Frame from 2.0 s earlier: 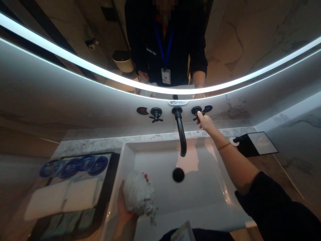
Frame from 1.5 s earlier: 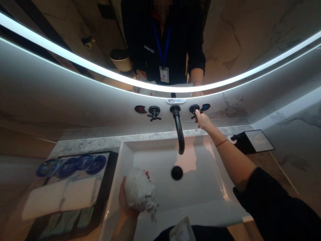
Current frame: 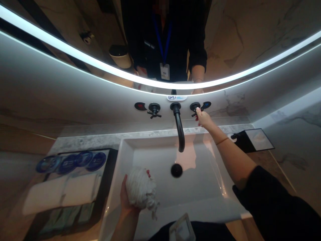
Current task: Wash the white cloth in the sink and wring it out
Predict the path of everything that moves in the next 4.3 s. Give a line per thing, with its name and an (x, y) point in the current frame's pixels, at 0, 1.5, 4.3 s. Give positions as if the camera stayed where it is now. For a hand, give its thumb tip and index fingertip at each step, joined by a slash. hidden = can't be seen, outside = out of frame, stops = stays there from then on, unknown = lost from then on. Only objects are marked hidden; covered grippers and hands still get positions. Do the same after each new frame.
white cloth: (141, 188) (141, 188) (172, 176)
left hand: (130, 175)/(142, 170) (130, 177)/(142, 172) (156, 176)/(156, 169)
right hand: (196, 108)/(194, 120) (199, 109)/(194, 117) (173, 186)/(172, 163)

